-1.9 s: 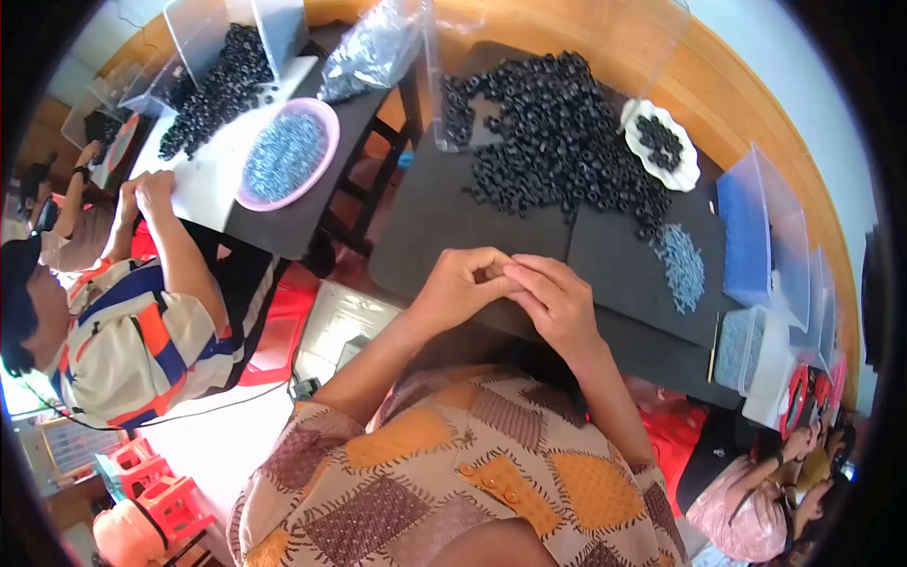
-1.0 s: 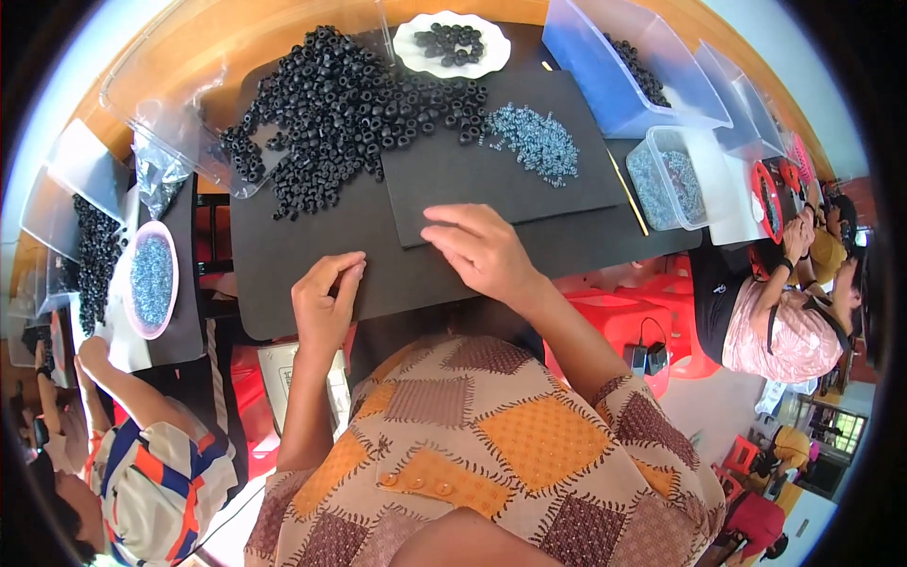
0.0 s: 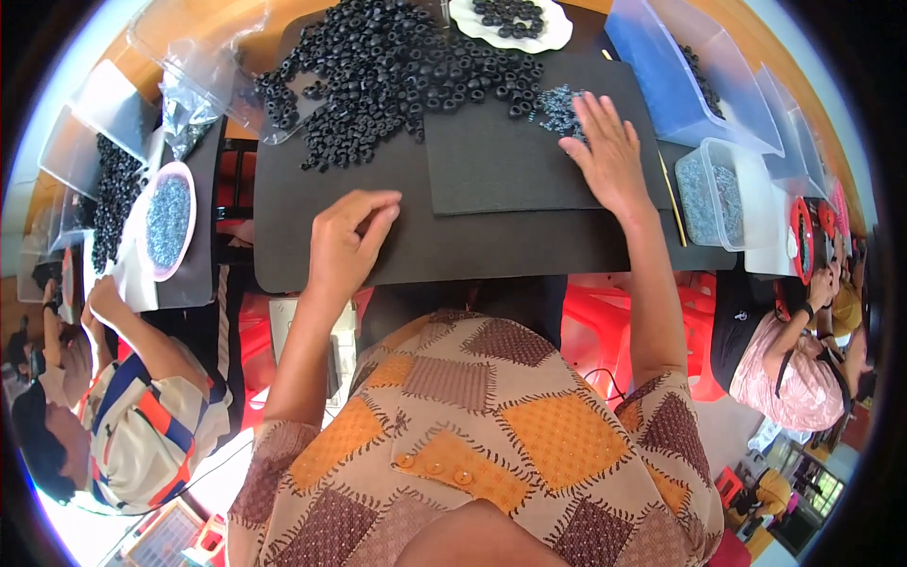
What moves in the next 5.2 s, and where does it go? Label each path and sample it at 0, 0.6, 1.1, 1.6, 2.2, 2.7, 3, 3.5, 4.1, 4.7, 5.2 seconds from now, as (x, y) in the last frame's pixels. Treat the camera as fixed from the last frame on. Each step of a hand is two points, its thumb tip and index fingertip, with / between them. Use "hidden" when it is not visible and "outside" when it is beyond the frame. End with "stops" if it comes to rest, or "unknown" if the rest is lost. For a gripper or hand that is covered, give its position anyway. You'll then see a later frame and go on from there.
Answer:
black round plastic cap: hidden hidden hidden (401, 122) (401, 177) (392, 191) (354, 205) (329, 205) (354, 210) (342, 213) (312, 215)
black plastic ring: hidden hidden hidden hidden hidden hidden hidden hidden (378, 199) (356, 212) (319, 216)
left hand: (391, 208)/(395, 198) (431, 106)/(427, 95) (437, 103)/(435, 79) (381, 132)/(395, 109) (392, 189)/(393, 163) (388, 205)/(385, 178) (349, 217)/(346, 197) (319, 217)/(316, 198) (347, 224)/(347, 198) (340, 225)/(341, 200) (312, 226)/(313, 208)
right hand: (558, 143)/(575, 101) (620, 115)/(624, 96) (592, 73)/(578, 59) (585, 79)/(584, 74) (541, 93)/(535, 85) (401, 191)/(399, 184) (365, 212)/(360, 202) (362, 155)/(362, 146) (384, 204)/(377, 195) (364, 216)/(361, 208) (325, 219)/(324, 215)

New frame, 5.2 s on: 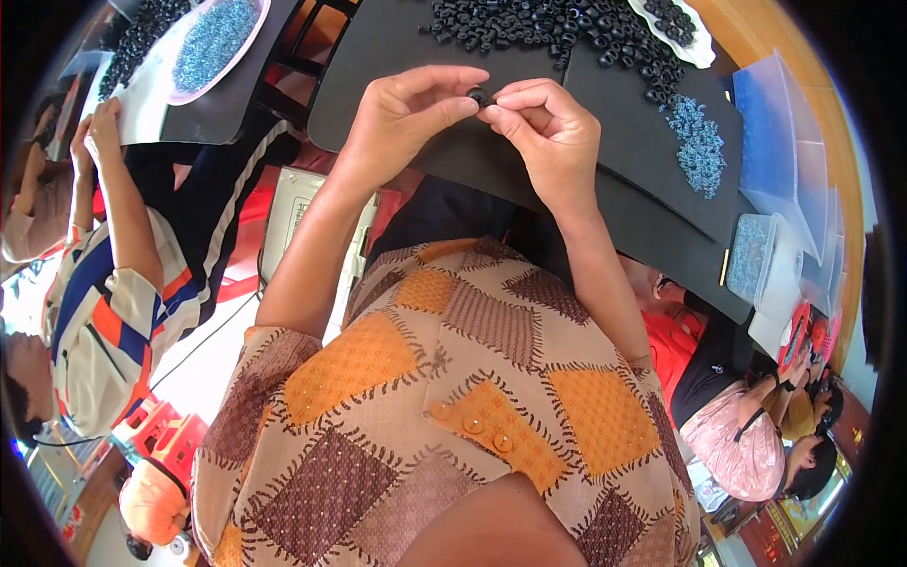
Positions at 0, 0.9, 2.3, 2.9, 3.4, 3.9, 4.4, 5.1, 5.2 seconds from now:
black round plastic cap: (478, 96) (451, 108) hidden hidden (825, 169) hidden hidden hidden hidden
left hand: (472, 110)/(482, 90) (447, 117)/(443, 88) (459, 136)/(451, 125) (503, 100)/(509, 109) (537, 135)/(542, 126) (548, 145)/(534, 151) (621, 129)/(620, 113) (644, 119)/(649, 96) (639, 121)/(642, 89)
right hand: (491, 110)/(499, 106) (458, 116)/(464, 105) (402, 73)/(404, 79) (502, 125)/(503, 84) (817, 166)/(823, 157) (701, 143)/(705, 142) (695, 134)/(701, 134) (721, 136)/(727, 131) (708, 133)/(712, 127)

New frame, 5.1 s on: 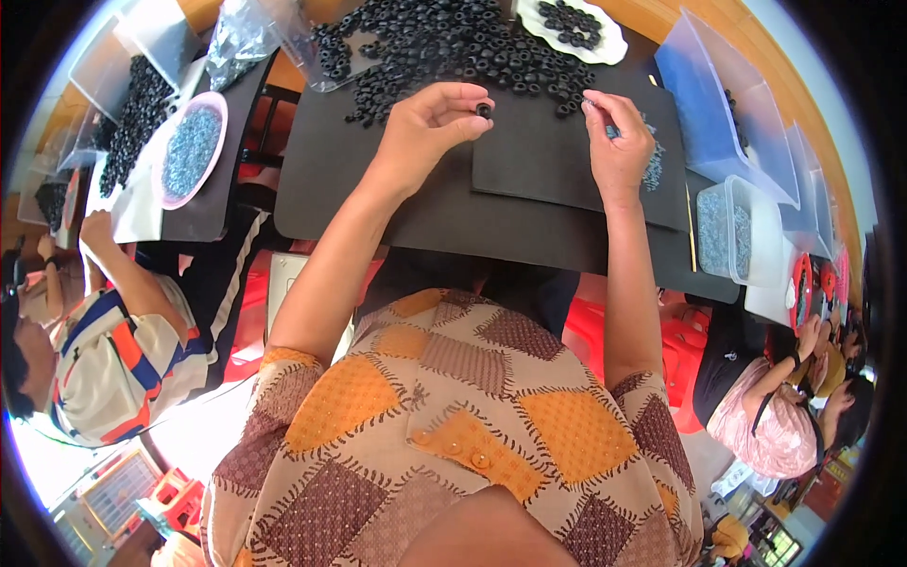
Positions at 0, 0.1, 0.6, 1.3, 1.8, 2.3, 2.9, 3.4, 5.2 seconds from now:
black round plastic cap: (483, 111) (471, 119) (443, 151) (381, 146) (386, 151) (419, 133) (424, 138) (428, 143) (423, 164)
black plastic ring: hidden hidden hidden (453, 101) (448, 106) hidden hidden hidden (433, 165)
left hand: (482, 127)/(484, 104) (466, 132)/(468, 103) (444, 165)/(442, 142) (375, 159)/(376, 138) (379, 164)/(380, 139) (415, 148)/(412, 125) (448, 130)/(445, 111) (426, 155)/(423, 131) (418, 175)/(421, 149)
right hand: (588, 105)/(591, 97) (566, 109)/(566, 101) (460, 156)/(454, 147) (449, 107)/(447, 96) (448, 109)/(450, 101) (430, 153)/(424, 145) (488, 256)/(472, 257) (485, 292)/(484, 289) (434, 175)/(440, 161)

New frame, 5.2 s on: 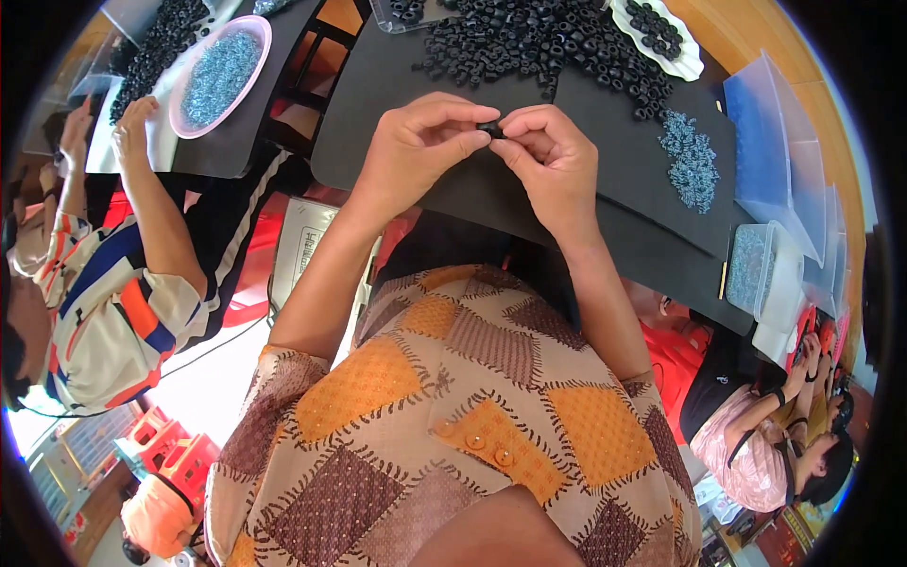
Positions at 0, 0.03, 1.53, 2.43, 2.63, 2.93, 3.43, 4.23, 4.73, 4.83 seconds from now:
black round plastic cap: (488, 129) (486, 129) hidden hidden hidden hidden hidden hidden (463, 127) (462, 115)
left hand: (481, 140)/(489, 114) (478, 139)/(487, 114) (464, 141)/(455, 122) (476, 151)/(469, 135) (473, 148)/(462, 138) (468, 147)/(458, 143) (466, 154)/(457, 148) (461, 152)/(458, 132) (464, 135)/(463, 119) (464, 126)/(461, 112)
right hand: (495, 143)/(506, 131) (491, 141)/(502, 130) (406, 82)/(407, 91) (416, 63)/(414, 97) (416, 84)/(419, 110) (407, 97)/(421, 118) (417, 102)/(430, 123) (427, 93)/(421, 95) (503, 135)/(500, 110) (492, 136)/(488, 109)

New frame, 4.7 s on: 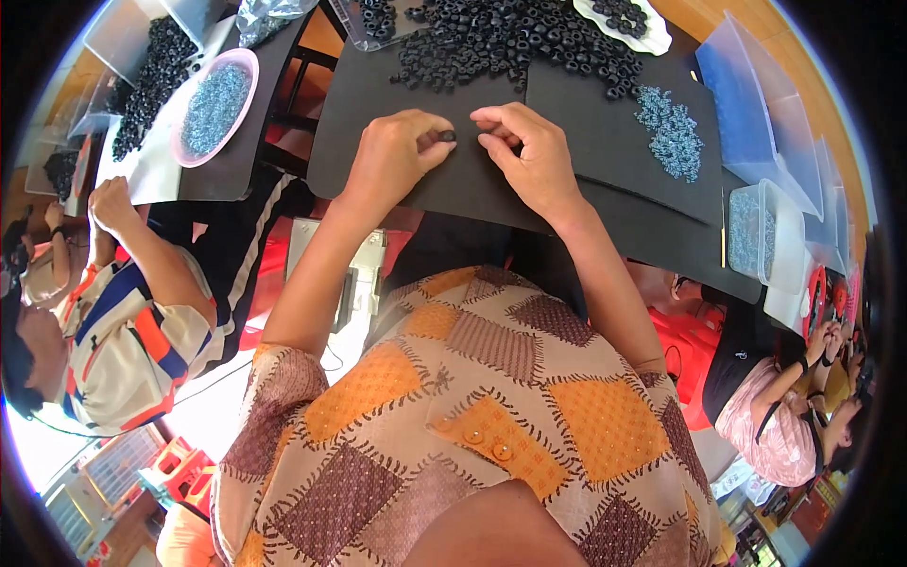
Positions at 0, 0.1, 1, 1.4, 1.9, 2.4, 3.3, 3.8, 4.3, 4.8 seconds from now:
black round plastic cap: (446, 136) (444, 125) (456, 115) (446, 120) (435, 131) hidden hidden hidden hidden hidden
left hand: (449, 143)/(446, 129) (447, 135)/(444, 122) (443, 118)/(457, 109) (435, 127)/(439, 112) (428, 135)/(429, 123) (436, 141)/(436, 125) (454, 156)/(439, 141) (456, 161)/(450, 150) (458, 161)/(454, 150) (462, 156)/(455, 143)
right hand: (484, 138)/(477, 115) (474, 141)/(466, 116) (463, 129)/(470, 120) (455, 129)/(459, 121) (442, 140)/(445, 121) (441, 132)/(450, 131) (377, 102)/(389, 118) (388, 110)/(401, 126) (398, 110)/(420, 130) (397, 103)/(407, 124)

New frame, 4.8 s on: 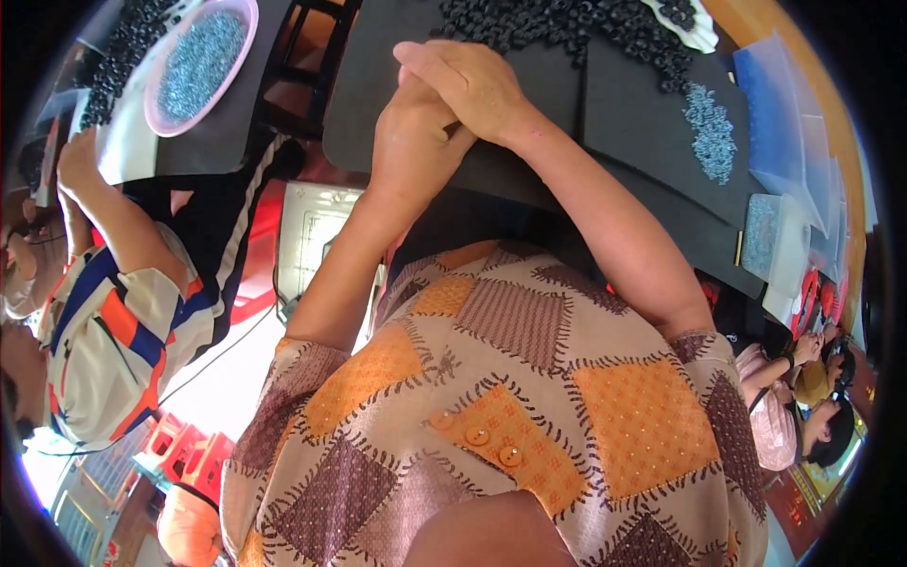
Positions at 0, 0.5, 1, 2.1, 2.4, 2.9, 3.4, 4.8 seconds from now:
black round plastic cap: hidden (494, 95) (543, 135) hidden hidden hidden hidden hidden
small blue plastic insert: hidden hidden hidden hidden (701, 109) (663, 95) (610, 105) (654, 109)
left hand: (478, 119)/(470, 104) (477, 92)/(493, 100) (505, 110)/(511, 119) (478, 103)/(463, 120) (478, 105)/(470, 116) (574, 103)/(579, 66) (603, 108)/(605, 94) (587, 47)/(605, 37)
right hand: (408, 55)/(415, 80) (493, 116)/(486, 76) (547, 152)/(550, 123) (692, 116)/(691, 107) (703, 105)/(699, 101) (672, 102)/(670, 93) (619, 108)/(615, 101) (652, 116)/(659, 106)

